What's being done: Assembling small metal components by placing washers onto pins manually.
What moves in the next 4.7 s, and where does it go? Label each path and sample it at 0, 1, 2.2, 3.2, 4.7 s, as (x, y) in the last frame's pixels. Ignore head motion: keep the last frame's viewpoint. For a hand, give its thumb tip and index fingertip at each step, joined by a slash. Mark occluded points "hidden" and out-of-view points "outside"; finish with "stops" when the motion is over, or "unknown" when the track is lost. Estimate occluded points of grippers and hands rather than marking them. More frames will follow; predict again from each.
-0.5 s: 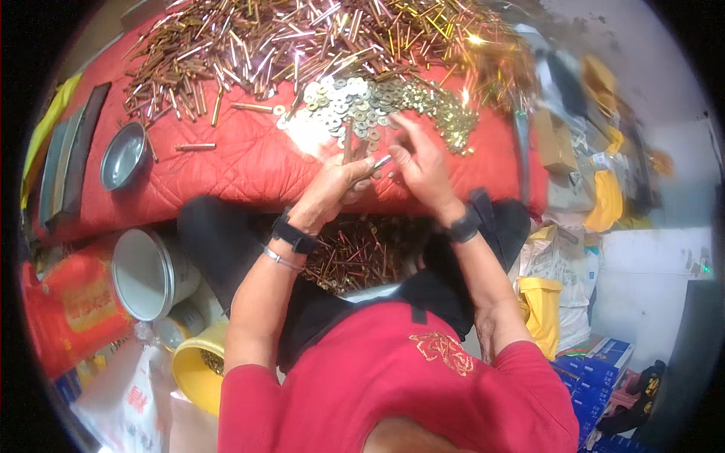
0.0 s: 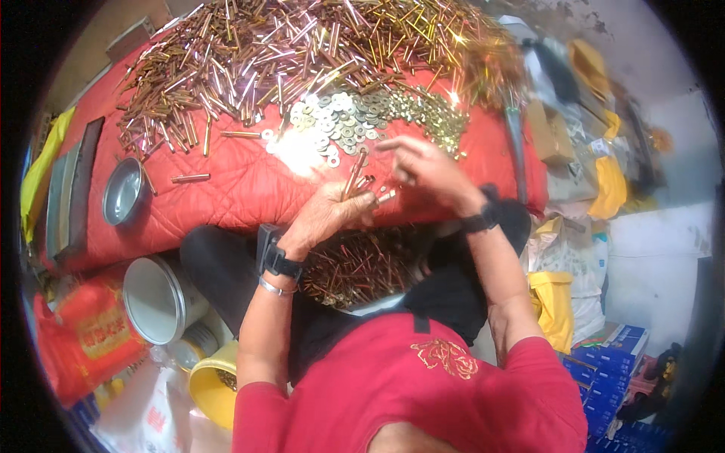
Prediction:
copper-colored metal pin: (364, 186) (330, 172) (324, 158) (344, 168) (326, 176)
copper-colored metal pin: (355, 173) (293, 154) (288, 148) (309, 145) hidden
left hand: (368, 195)/(369, 204) (325, 154)/(339, 150) (318, 151)/(328, 151) (337, 161)/(342, 168) (320, 158)/(339, 163)
right hand: (395, 151)/(379, 151) (394, 159)/(392, 155) (365, 160)/(363, 160) (386, 162)/(376, 151) (409, 116)/(413, 114)

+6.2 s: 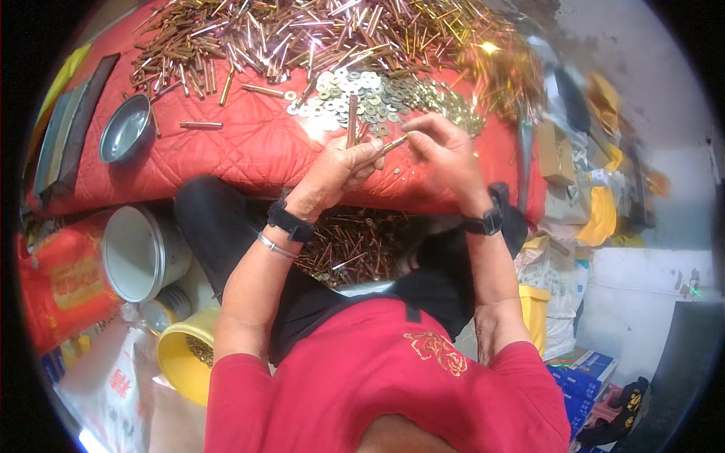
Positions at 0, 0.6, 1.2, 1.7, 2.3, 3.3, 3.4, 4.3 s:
copper-colored metal pin: (351, 121) (360, 128) (360, 127) (361, 128) (359, 129) (339, 131) (345, 134) hidden
small brass nut: (407, 136) (407, 145) (410, 145) (402, 152) (400, 151) hidden hidden hidden
left hand: (381, 141)/(380, 161) (384, 150)/(380, 167) (385, 150)/(380, 170) (385, 151)/(381, 171) (383, 153)/(378, 172) (355, 140)/(354, 142) (354, 140)/(356, 140) (393, 61)/(387, 65)
right hand: (412, 135)/(406, 127) (413, 140)/(409, 146) (410, 129)/(412, 106) (406, 136)/(405, 112) (408, 138)/(407, 113) (418, 76)/(418, 69) (424, 70)/(424, 62) (432, 77)/(434, 72)

